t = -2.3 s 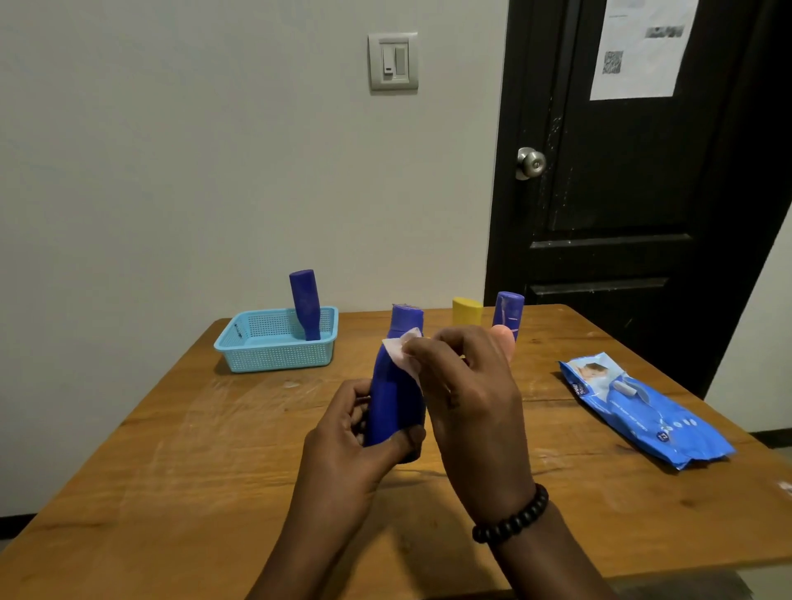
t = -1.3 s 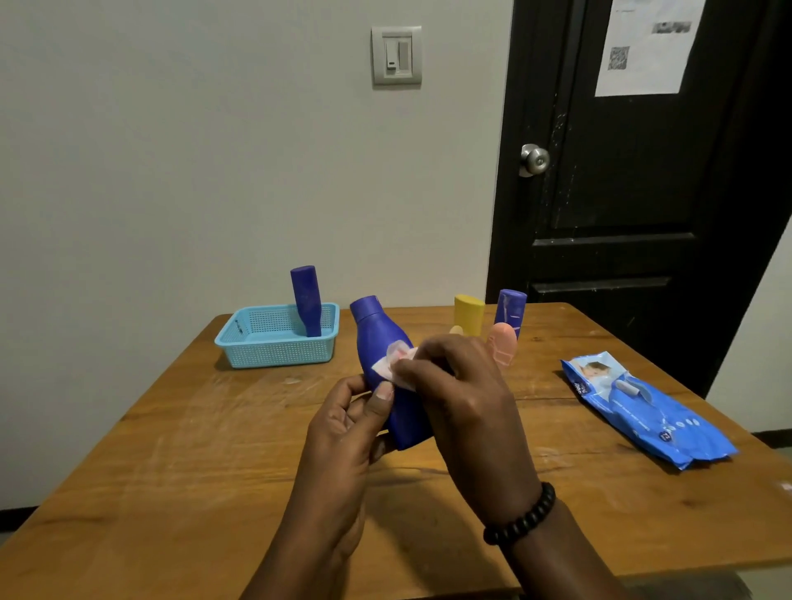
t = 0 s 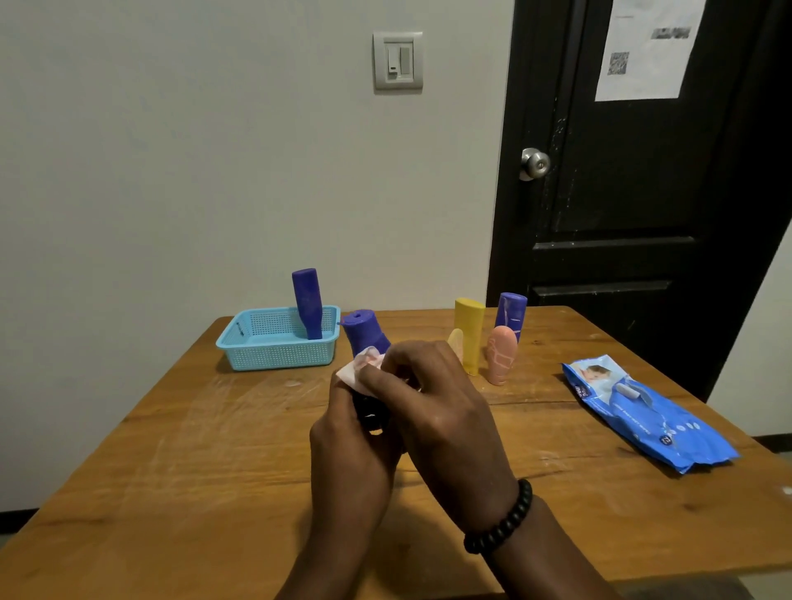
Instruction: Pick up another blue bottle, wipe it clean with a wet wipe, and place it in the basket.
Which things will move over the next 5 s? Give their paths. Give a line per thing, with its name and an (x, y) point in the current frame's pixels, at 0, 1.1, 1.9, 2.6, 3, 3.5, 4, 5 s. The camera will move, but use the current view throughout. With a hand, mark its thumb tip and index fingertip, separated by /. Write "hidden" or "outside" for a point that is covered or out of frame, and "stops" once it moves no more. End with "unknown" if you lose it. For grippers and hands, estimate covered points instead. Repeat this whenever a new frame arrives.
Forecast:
dark blue plastic bottle: (370, 369) (381, 393) (391, 391) (396, 394) (396, 397) (411, 394) (397, 382) (389, 407)
crumpled pink-stained white wet wipe: (360, 369) (404, 349) (412, 342) (462, 332) (430, 362) (430, 330) (469, 341) (420, 380)
left hand: (400, 413)/(375, 361) (394, 427)/(373, 376) (397, 426)/(382, 381) (392, 435)/(382, 383) (392, 433)/(386, 380) (429, 417)/(414, 380) (411, 400)/(399, 363) (390, 410)/(424, 393)
right hand: (372, 408)/(373, 361) (398, 361)/(389, 329) (407, 362)/(409, 322) (480, 334)/(470, 319) (432, 369)/(423, 350) (445, 335)/(442, 321) (471, 349)/(479, 317) (428, 375)/(418, 356)

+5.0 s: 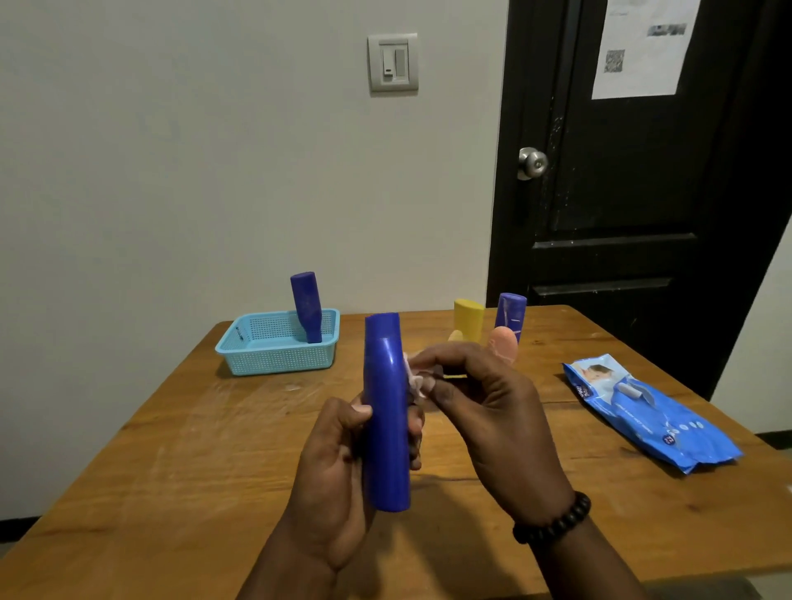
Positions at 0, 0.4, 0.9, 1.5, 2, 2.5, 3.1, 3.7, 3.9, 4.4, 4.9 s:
dark blue plastic bottle: (386, 412) (388, 424) (355, 385) (360, 399) (342, 395) (332, 414) (305, 370) (306, 348) (284, 332) (299, 297) (308, 307)
crumpled pink-stained white wet wipe: (417, 384) (390, 352) (381, 406) (390, 351) (377, 410) (427, 433) (391, 420) (402, 415) (403, 417) (396, 419) (396, 409)
left hand: (387, 415)/(422, 396) (389, 426)/(428, 411) (340, 366)/(375, 345) (330, 368)/(352, 359) (309, 362)/(338, 357) (320, 378)/(324, 384) (316, 366)/(287, 345) (301, 358)/(272, 356) (283, 338)/(262, 335) (309, 305)/(290, 297) (316, 320)/(297, 310)
right hand: (425, 378)/(415, 359) (406, 361)/(400, 339) (393, 413)/(380, 389) (401, 354)/(394, 333) (388, 416)/(372, 400) (435, 426)/(426, 407) (391, 409)/(388, 399) (406, 409)/(399, 395) (408, 411)/(400, 397) (390, 416)/(386, 413) (402, 434)/(383, 417)

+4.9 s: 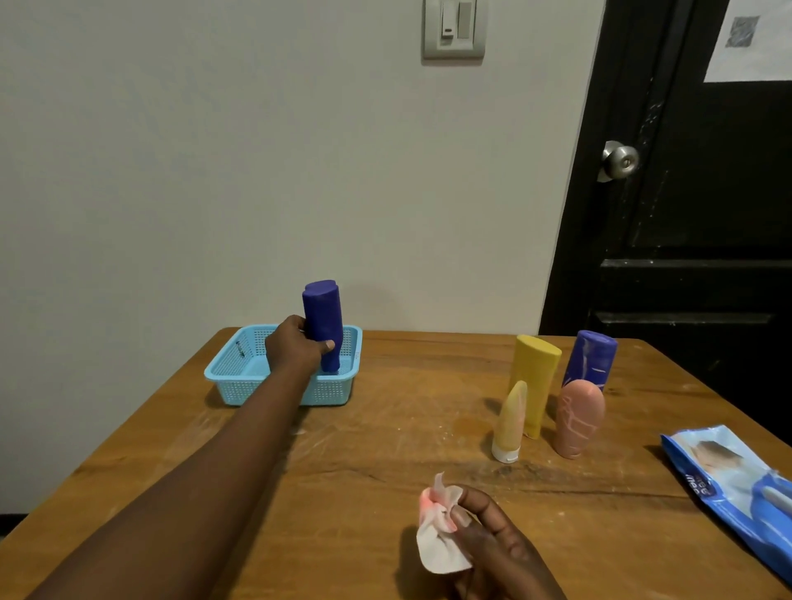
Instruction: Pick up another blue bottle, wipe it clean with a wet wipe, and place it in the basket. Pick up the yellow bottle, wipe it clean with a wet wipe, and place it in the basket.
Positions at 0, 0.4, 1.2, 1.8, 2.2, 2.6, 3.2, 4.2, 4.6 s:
crumpled pink-stained white wet wipe: (442, 527) (441, 526) (445, 526) (525, 493) (553, 493) (559, 491) (489, 470) (441, 503) (472, 420)
pale yellow squeeze bottle with white cap: (510, 422) (510, 422) (510, 422) (510, 422) (511, 419) (498, 410) (417, 461) (421, 450) (446, 468)
left hand: (333, 343)/(311, 328) (341, 351)/(319, 336) (337, 345)/(309, 334) (507, 428)/(487, 400) (529, 451)/(507, 407) (521, 426)/(495, 394) (396, 478)/(442, 448) (401, 460)/(438, 443) (420, 475)/(468, 478)
right hand: outside/(418, 525) outside/(417, 528) (460, 596)/(419, 521) (552, 529)/(518, 459) (557, 498)/(551, 464) (568, 502)/(565, 463) (492, 464)/(490, 439) (453, 532)/(435, 501) (470, 425)/(462, 396)

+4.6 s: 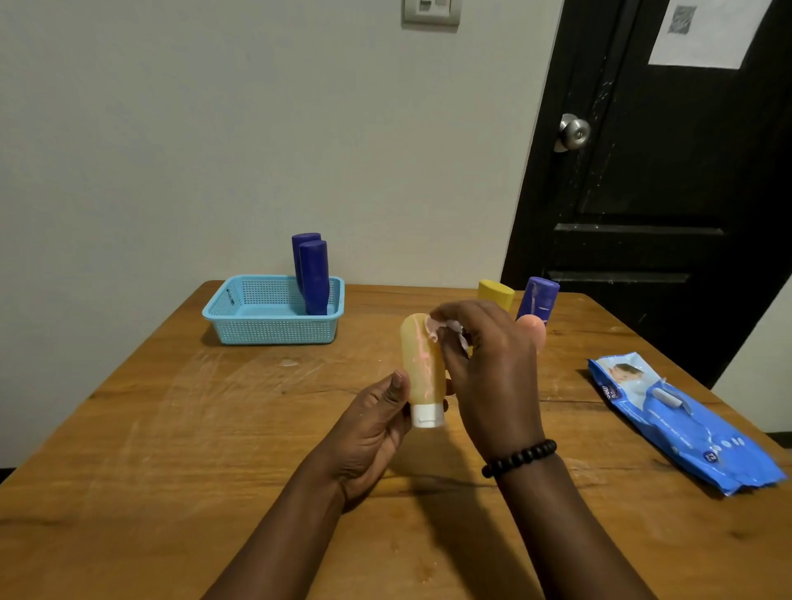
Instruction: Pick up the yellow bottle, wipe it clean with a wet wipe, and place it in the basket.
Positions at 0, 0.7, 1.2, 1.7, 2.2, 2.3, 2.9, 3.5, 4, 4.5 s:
crumpled pink-stained white wet wipe: (444, 329) (438, 347) (429, 371) (422, 354) (440, 380) (428, 375) (464, 352) (410, 390) (439, 323) (447, 349)
pale yellow squeeze bottle with white cap: (423, 370) (427, 372) (427, 369) (425, 370) (405, 359) (409, 359) (411, 358) (404, 355) (422, 363) (422, 367)
left hand: (403, 374)/(440, 377) (409, 373)/(444, 374) (409, 370)/(442, 373) (410, 370)/(444, 368) (387, 356)/(417, 363) (385, 356)/(420, 363) (380, 358)/(418, 361) (379, 357)/(418, 364) (402, 365)/(430, 365) (423, 367)/(424, 356)
right hand: (443, 333)/(437, 312) (443, 354)/(437, 334) (435, 394)/(429, 372) (428, 370)/(424, 346) (446, 390)/(439, 375) (434, 387)/(427, 367) (473, 344)/(474, 318) (425, 396)/(416, 377) (449, 322)/(441, 307) (458, 339)/(446, 327)

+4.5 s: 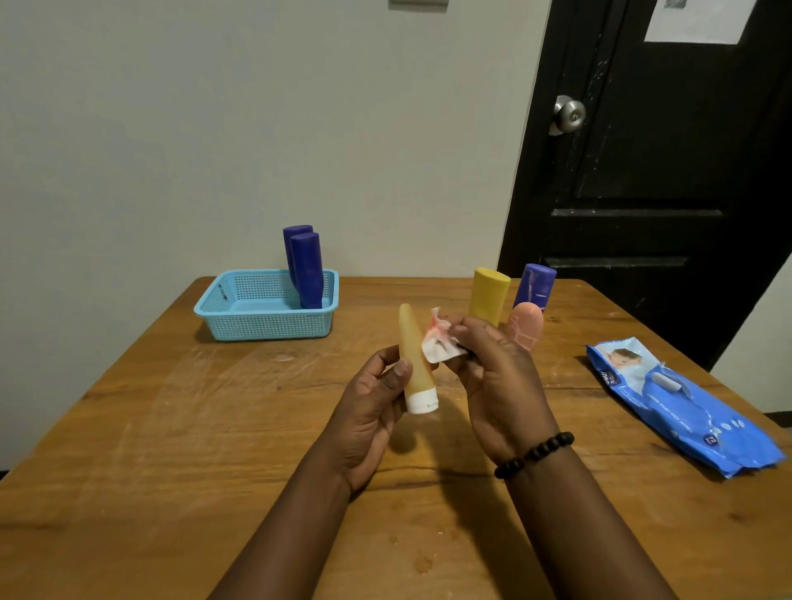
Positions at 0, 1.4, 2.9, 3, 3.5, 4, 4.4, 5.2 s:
crumpled pink-stained white wet wipe: (441, 339) (424, 375) (407, 388) (410, 375) (410, 382) (401, 317) (403, 358) (404, 389)
pale yellow squeeze bottle with white cap: (416, 359) (400, 360) (387, 361) (386, 360) (382, 357) (401, 366) (389, 364) (383, 360)
left hand: (416, 359)/(419, 347) (407, 365)/(400, 350) (380, 353)/(382, 339) (379, 351)/(382, 340) (374, 350)/(382, 337) (397, 359)/(397, 346) (388, 357)/(387, 346) (376, 351)/(374, 343)
right hand: (452, 329)/(439, 317) (425, 381)/(422, 366) (419, 403)/(408, 388) (420, 389)/(411, 371) (418, 380)/(407, 366) (410, 325)/(401, 309) (406, 376)/(398, 358) (412, 398)/(402, 382)

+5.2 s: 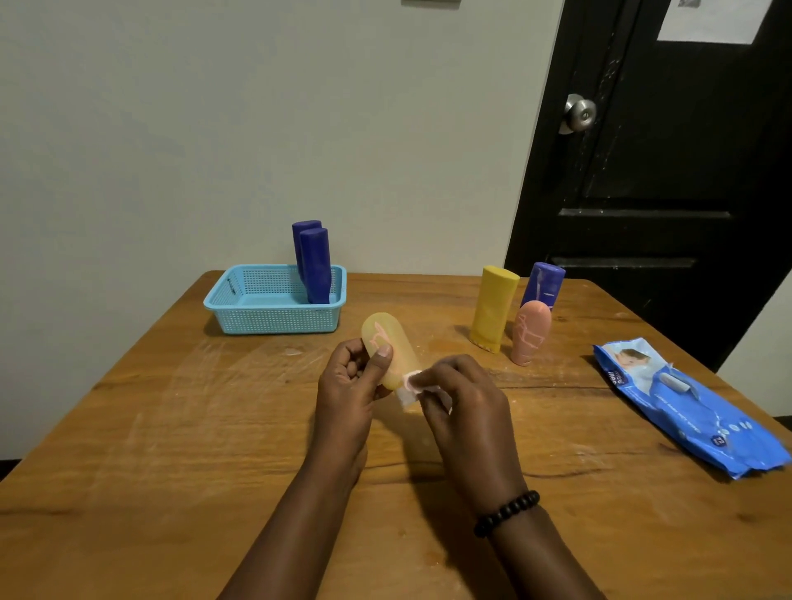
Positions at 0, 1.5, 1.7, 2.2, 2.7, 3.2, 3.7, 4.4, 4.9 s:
crumpled pink-stained white wet wipe: (413, 385) (435, 343) (418, 295) (408, 367) (404, 312) (416, 325) (424, 366) (434, 395) (453, 344)
pale yellow squeeze bottle with white cap: (392, 356) (400, 346) (405, 347) (400, 347) (409, 352) (404, 350) (393, 345) (389, 344) (401, 347)
left hand: (386, 347)/(384, 339) (397, 343)/(403, 323) (390, 348)/(407, 328) (384, 350)/(398, 333) (396, 349)/(402, 329) (394, 350)/(399, 333) (377, 343)/(391, 332) (375, 344)/(393, 337) (389, 349)/(402, 336)
right hand: (421, 394)/(412, 378) (435, 350)/(435, 327) (424, 307)/(422, 284) (417, 383)/(407, 364) (417, 325)/(405, 309) (430, 337)/(420, 313) (436, 357)/(417, 343) (443, 392)/(426, 378) (454, 346)/(451, 328)

